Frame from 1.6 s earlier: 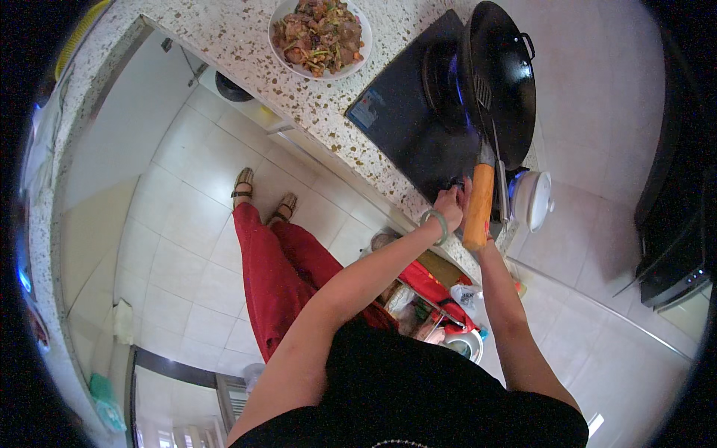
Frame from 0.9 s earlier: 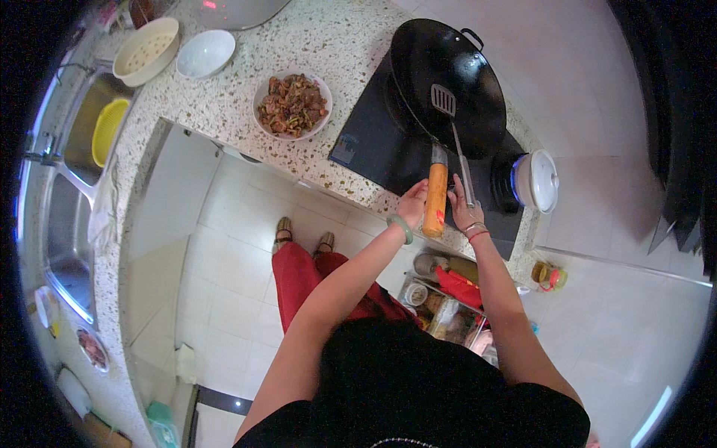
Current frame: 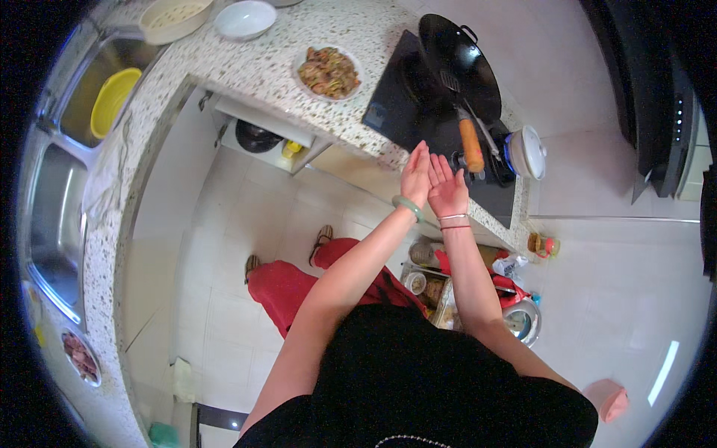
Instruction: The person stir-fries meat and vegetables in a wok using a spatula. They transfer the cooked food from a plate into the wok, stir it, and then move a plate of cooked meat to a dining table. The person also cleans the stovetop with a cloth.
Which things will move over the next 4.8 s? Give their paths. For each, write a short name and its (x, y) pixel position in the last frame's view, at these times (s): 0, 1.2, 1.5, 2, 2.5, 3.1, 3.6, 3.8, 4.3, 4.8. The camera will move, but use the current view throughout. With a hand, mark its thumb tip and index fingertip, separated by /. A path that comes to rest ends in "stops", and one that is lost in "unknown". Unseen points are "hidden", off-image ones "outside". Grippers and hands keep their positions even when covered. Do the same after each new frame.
left hand: (424, 150)/(424, 141) (455, 187)/(458, 168) (456, 178)/(459, 158) (456, 175)/(458, 156) (455, 183)/(459, 163) (409, 177)/(410, 170) (463, 122)/(440, 118) (462, 117)/(447, 121) (468, 151)/(457, 150) (463, 153)/(449, 151)
right hand: (463, 167)/(441, 155) (459, 158)/(467, 157) (460, 156)/(465, 160) (463, 162)/(467, 153) (462, 163)/(468, 154) (458, 201)/(432, 182) (532, 165)/(512, 146) (512, 136)/(492, 130) (470, 131)/(469, 140) (488, 141)/(485, 151)

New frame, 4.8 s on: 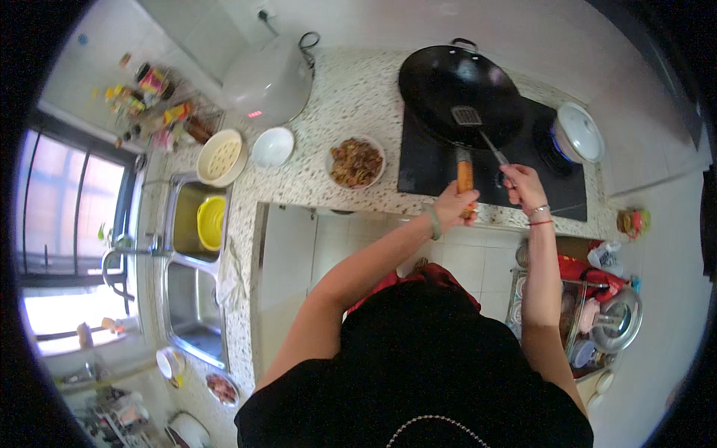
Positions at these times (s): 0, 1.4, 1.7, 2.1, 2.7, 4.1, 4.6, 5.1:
white plate: (355, 162) (355, 162) (357, 162) (362, 166) (359, 116) (428, 82) (436, 86) (427, 71)
slotted metal spatula: (486, 140) (474, 136) (474, 136) (474, 136) (474, 136) (516, 112) (512, 123) (494, 133)
stir-fried meat and vegetables: (355, 162) (355, 162) (357, 162) (362, 166) (359, 116) (428, 82) (435, 88) (426, 71)
left hand: (479, 192)/(472, 189) (359, 153)/(361, 147) (327, 149)/(329, 149) (332, 158)/(330, 160) (318, 119)/(320, 105) (406, 80)/(409, 75) (414, 87)/(417, 80) (399, 79)/(405, 71)
right hand: (504, 165)/(506, 175) (482, 160)/(482, 140) (397, 148)/(399, 146) (389, 160)/(385, 159) (396, 119)/(394, 111) (521, 155)/(520, 159) (513, 168)/(510, 171) (508, 174)/(512, 171)

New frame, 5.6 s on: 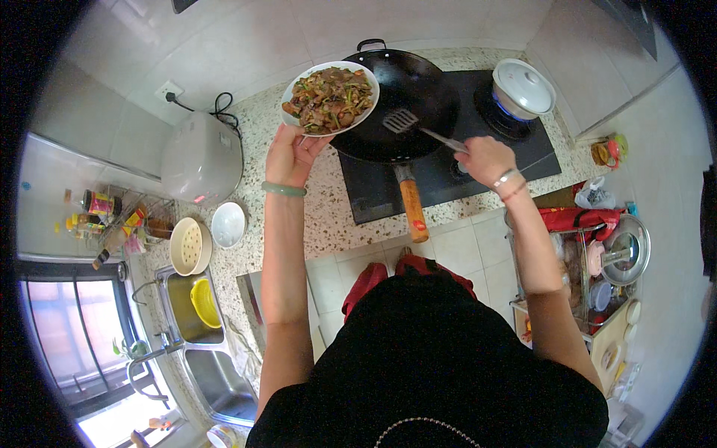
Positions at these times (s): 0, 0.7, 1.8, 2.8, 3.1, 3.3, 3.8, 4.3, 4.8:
white plate: (330, 99) (337, 101) (326, 100) (327, 105) (317, 108) (323, 105) (321, 106) (317, 111) (312, 117)
slotted metal spatula: (431, 134) (432, 133) (454, 132) (409, 127) (415, 139) (415, 117) (417, 117) (421, 128) (430, 123)
stir-fried meat and vegetables: (330, 100) (337, 102) (326, 101) (327, 106) (316, 109) (323, 106) (321, 107) (317, 112) (312, 117)
left hand: (302, 130)/(304, 111) (308, 131)/(309, 110) (298, 129)/(299, 109) (298, 136)/(299, 117) (291, 139)/(292, 120) (294, 136)/(295, 117) (293, 139)/(292, 119) (288, 145)/(289, 124) (285, 152)/(285, 130)
right hand: (460, 154)/(472, 157) (464, 147)/(475, 149) (488, 137)/(493, 130) (446, 141)/(447, 138) (453, 145)/(454, 144) (446, 135)/(448, 134) (446, 134)/(449, 134) (453, 143)/(454, 140) (465, 136)/(467, 130)

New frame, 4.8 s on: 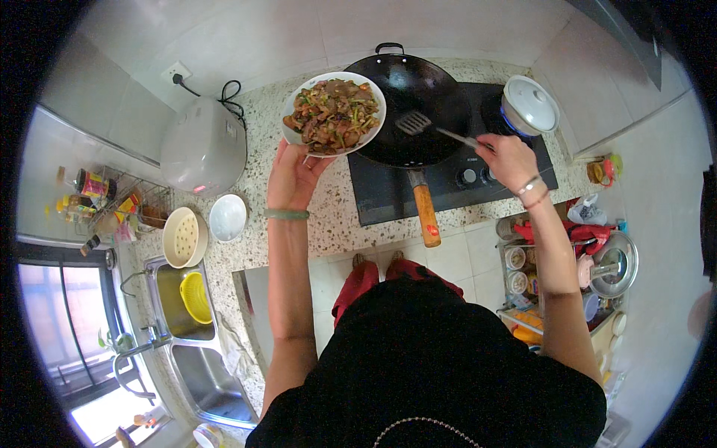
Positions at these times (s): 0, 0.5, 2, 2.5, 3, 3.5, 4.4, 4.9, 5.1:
white plate: (334, 114) (328, 119) (327, 118) (344, 114) (344, 117) (330, 121) (342, 124) stops
slotted metal spatula: (445, 132) (421, 111) (421, 147) (427, 122) (438, 140) (459, 143) (447, 143) (451, 130) (446, 137)
left hand: (304, 147)/(303, 125) (298, 151)/(297, 130) (299, 150)/(298, 130) (314, 143)/(314, 122) (316, 140)/(317, 123) (302, 150)/(302, 131) (313, 149)/(314, 130) (314, 147)/(313, 128) (319, 144)/(319, 127)
right hand: (479, 148)/(480, 142) (451, 127)/(450, 122) (459, 167)/(456, 161) (454, 148)/(451, 143) (468, 155)/(468, 151) (489, 162)/(486, 157) (478, 163)/(478, 156) (484, 174)/(492, 166) (478, 175)/(486, 167)

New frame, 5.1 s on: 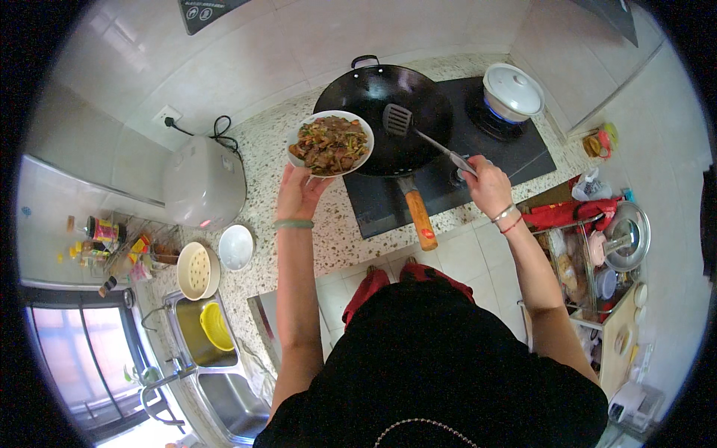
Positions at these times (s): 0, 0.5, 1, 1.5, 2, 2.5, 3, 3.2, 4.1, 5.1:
white plate: (330, 143) (349, 136) (358, 129) (355, 128) (350, 119) (355, 125) (347, 124) (336, 124) (327, 127) (334, 132)
slotted metal spatula: (429, 140) (418, 156) (399, 173) (423, 157) (411, 169) (412, 154) (426, 154) (428, 142) (424, 151) (406, 131)
stir-fried meat and vegetables: (330, 144) (346, 140) (357, 131) (390, 119) (394, 121) stops
left hand: (308, 167)/(306, 151) (328, 147)/(327, 136) (341, 138)/(336, 124) (343, 131)/(330, 120) (337, 126)/(321, 112) (339, 130)/(327, 115) (330, 132)/(315, 118) (320, 135)/(307, 123) (307, 145)/(299, 132) (311, 147)/(310, 135)
right hand: (467, 172)/(473, 162) (482, 207)/(483, 185) (466, 223)/(457, 195) (462, 197)/(459, 171) (467, 213)/(464, 189) (455, 197)/(453, 172) (466, 201)/(464, 178) (466, 191)/(465, 167) (471, 193)/(457, 168) (452, 166)/(435, 144)

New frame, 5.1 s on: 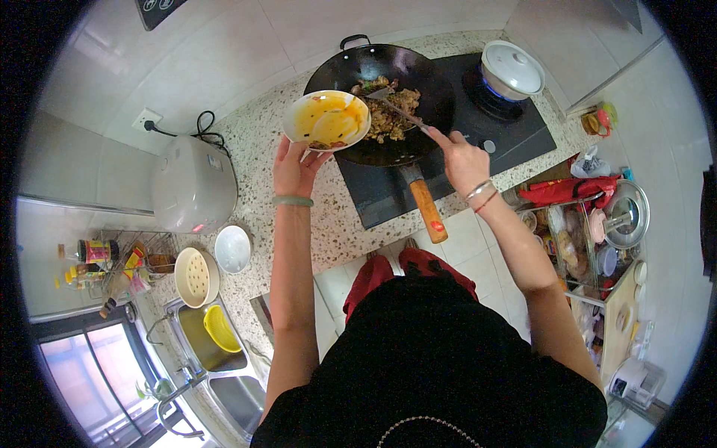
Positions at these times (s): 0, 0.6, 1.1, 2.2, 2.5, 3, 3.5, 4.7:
white plate: (327, 121) (329, 117) (331, 132) (324, 214) stops
slotted metal spatula: (403, 114) (420, 122) (424, 131) (434, 139) stops
left hand: (303, 139)/(301, 126) (306, 140)/(302, 124) (308, 165)/(302, 145) (321, 237)/(309, 227) (319, 233)/(309, 226) (350, 243)/(340, 236) (465, 168)/(456, 162) (473, 156)/(460, 146)
right hand: (455, 151)/(437, 128) (459, 167)/(447, 143) (445, 157)/(445, 140) (362, 216)/(355, 209) (364, 210)/(357, 207) (396, 207)/(392, 209) (461, 143)/(463, 141) (456, 143)/(462, 133)

